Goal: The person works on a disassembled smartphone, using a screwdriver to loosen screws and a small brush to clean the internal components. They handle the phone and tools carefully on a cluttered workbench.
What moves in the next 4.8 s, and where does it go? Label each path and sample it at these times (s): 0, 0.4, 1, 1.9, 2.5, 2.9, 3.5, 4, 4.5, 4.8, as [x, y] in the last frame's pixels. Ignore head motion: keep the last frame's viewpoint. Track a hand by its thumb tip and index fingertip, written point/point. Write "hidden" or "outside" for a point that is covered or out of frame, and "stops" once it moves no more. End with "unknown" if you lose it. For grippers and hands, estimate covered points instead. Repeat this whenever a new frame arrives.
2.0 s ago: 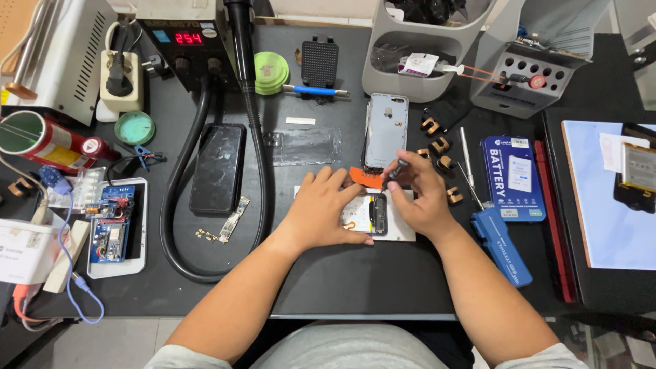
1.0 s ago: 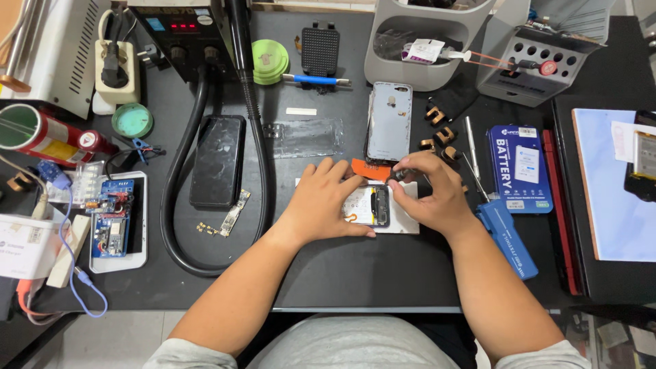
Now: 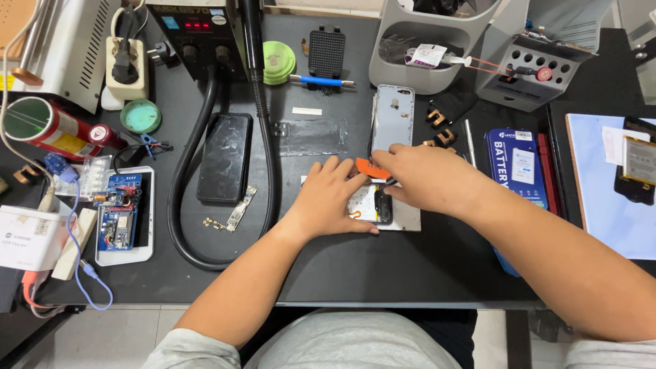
black precision screwdriver: [393, 181] [394, 180] [407, 182] [395, 184] [399, 177] [406, 172] [392, 180] stops
right hand: [397, 186]/[374, 160] [403, 188]/[387, 172] [406, 190]/[406, 178] [398, 191]/[388, 173] [400, 190]/[395, 172] [397, 185]/[402, 174] [393, 190]/[391, 181] [391, 194]/[381, 174] [400, 194]/[379, 167] [397, 192]/[379, 168]

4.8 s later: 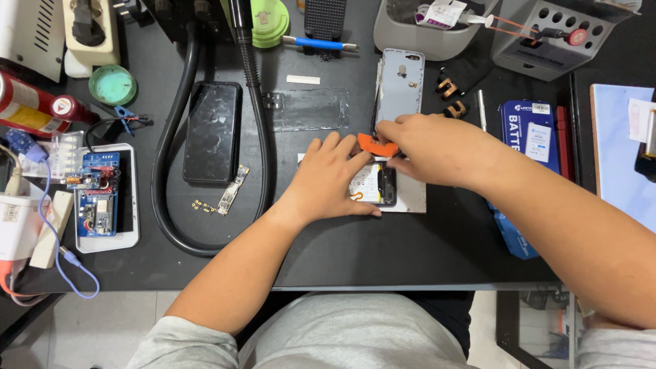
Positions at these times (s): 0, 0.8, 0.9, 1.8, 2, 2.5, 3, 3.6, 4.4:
black precision screwdriver: [393, 157] [407, 152] [407, 154] [423, 159] [418, 173] [423, 169] [424, 172] [424, 175] [421, 177]
right hand: [402, 168]/[383, 141] [406, 167]/[395, 141] [406, 169]/[396, 141] [412, 168]/[409, 147] [411, 182]/[409, 164] [418, 181]/[416, 167] [419, 180]/[418, 166] [426, 184]/[420, 171] [418, 182]/[421, 173]

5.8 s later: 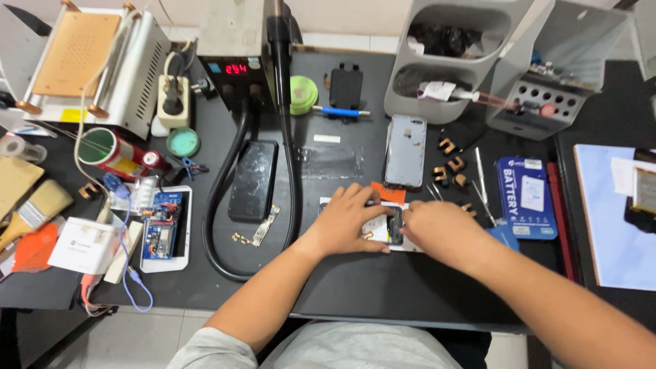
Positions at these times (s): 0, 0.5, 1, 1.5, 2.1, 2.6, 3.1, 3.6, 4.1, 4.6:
black precision screwdriver: [404, 225] [406, 223] [409, 221] [411, 219] [419, 219] [428, 213] [427, 224] [427, 222] [426, 224] [443, 229]
left hand: [387, 253]/[389, 213] [380, 251]/[384, 204] [380, 251]/[381, 204] [381, 251]/[382, 205] [396, 245]/[392, 225] [397, 223]/[395, 218] [386, 249]/[384, 197] [373, 240]/[369, 210] [386, 231]/[384, 225] [353, 204]/[353, 201]
right hand: [402, 233]/[413, 225] [406, 233]/[398, 207] [407, 230]/[395, 208] [408, 228]/[405, 209] [417, 230]/[415, 220] [421, 223]/[421, 211] [420, 233]/[423, 222] [418, 232]/[420, 220] [417, 233]/[415, 221] [431, 231]/[439, 222]

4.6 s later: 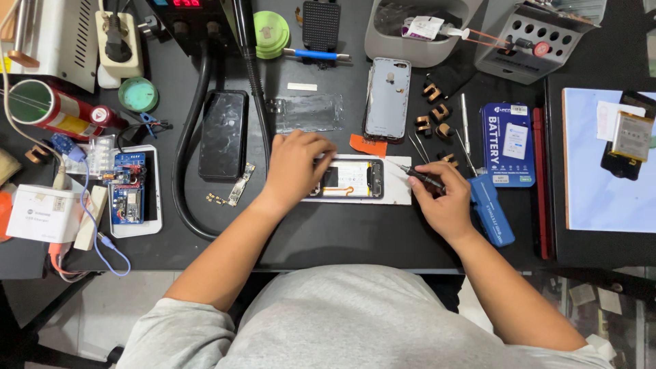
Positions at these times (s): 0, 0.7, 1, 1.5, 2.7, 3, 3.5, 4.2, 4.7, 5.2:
black precision screwdriver: [423, 178] [420, 181] [418, 180] [418, 181] [408, 166] [411, 167] [415, 168] [416, 173] stops
left hand: [332, 156]/[332, 153] [336, 184]/[322, 143] [339, 206]/[320, 147] [347, 203]/[329, 143] [346, 208]/[332, 144] [348, 209]/[333, 146] [348, 209]/[331, 148] [346, 208]/[330, 149] [325, 218]/[316, 155] [352, 170]/[347, 138]
right hand: [411, 180]/[419, 171] [409, 180]/[416, 173] [408, 179]/[414, 171] [406, 180]/[412, 172] [395, 163]/[402, 153] [398, 164]/[406, 156] [400, 163]/[407, 154] [406, 170]/[415, 163] [403, 171]/[411, 163] [401, 169]/[409, 161]

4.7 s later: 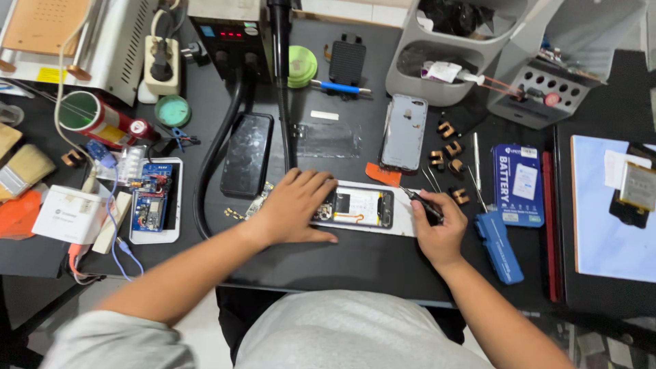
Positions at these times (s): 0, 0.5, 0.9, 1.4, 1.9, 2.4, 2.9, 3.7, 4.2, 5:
orange plastic pry card: [383, 175] [383, 175] [384, 176] [374, 145] [363, 113] stops
left hand: [337, 242]/[332, 180] [366, 197]/[363, 166] [370, 178]/[371, 169] [338, 153]/[343, 144] [350, 100]/[350, 100] [341, 109]/[345, 108] [345, 224]/[341, 176] [354, 230]/[355, 186] stops
right hand: [414, 201]/[423, 195] [413, 200]/[422, 193] [414, 198]/[421, 192] [411, 201]/[419, 194] [412, 199]/[420, 192] [408, 201]/[416, 194] [408, 204]/[416, 197] [417, 211]/[427, 202] [407, 211]/[420, 204] [403, 215]/[419, 211]

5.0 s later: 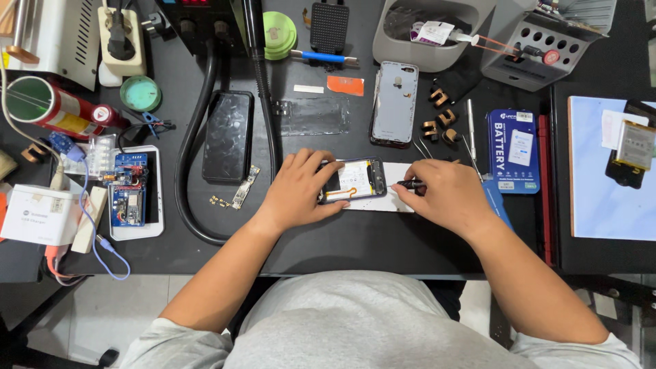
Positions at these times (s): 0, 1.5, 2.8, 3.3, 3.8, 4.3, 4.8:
black precision screwdriver: [412, 184] [370, 184] [364, 162] [350, 160] [336, 157] [346, 160] [346, 161]
opened smartphone with exposed battery: [346, 181] [362, 187] [365, 185] [362, 187] [363, 185] [369, 183] [368, 186]
left hand: [343, 206]/[341, 163] [334, 208]/[336, 159] [337, 208]/[334, 145] [337, 210]/[327, 151] [337, 208]/[329, 153] [340, 183]/[332, 151] [335, 176]/[332, 161]
right hand: [395, 188]/[411, 183] [359, 191]/[373, 182] [352, 167]/[366, 159] [342, 165]/[339, 159] [339, 167]/[341, 155] [353, 168]/[341, 144] [354, 168]/[346, 150]

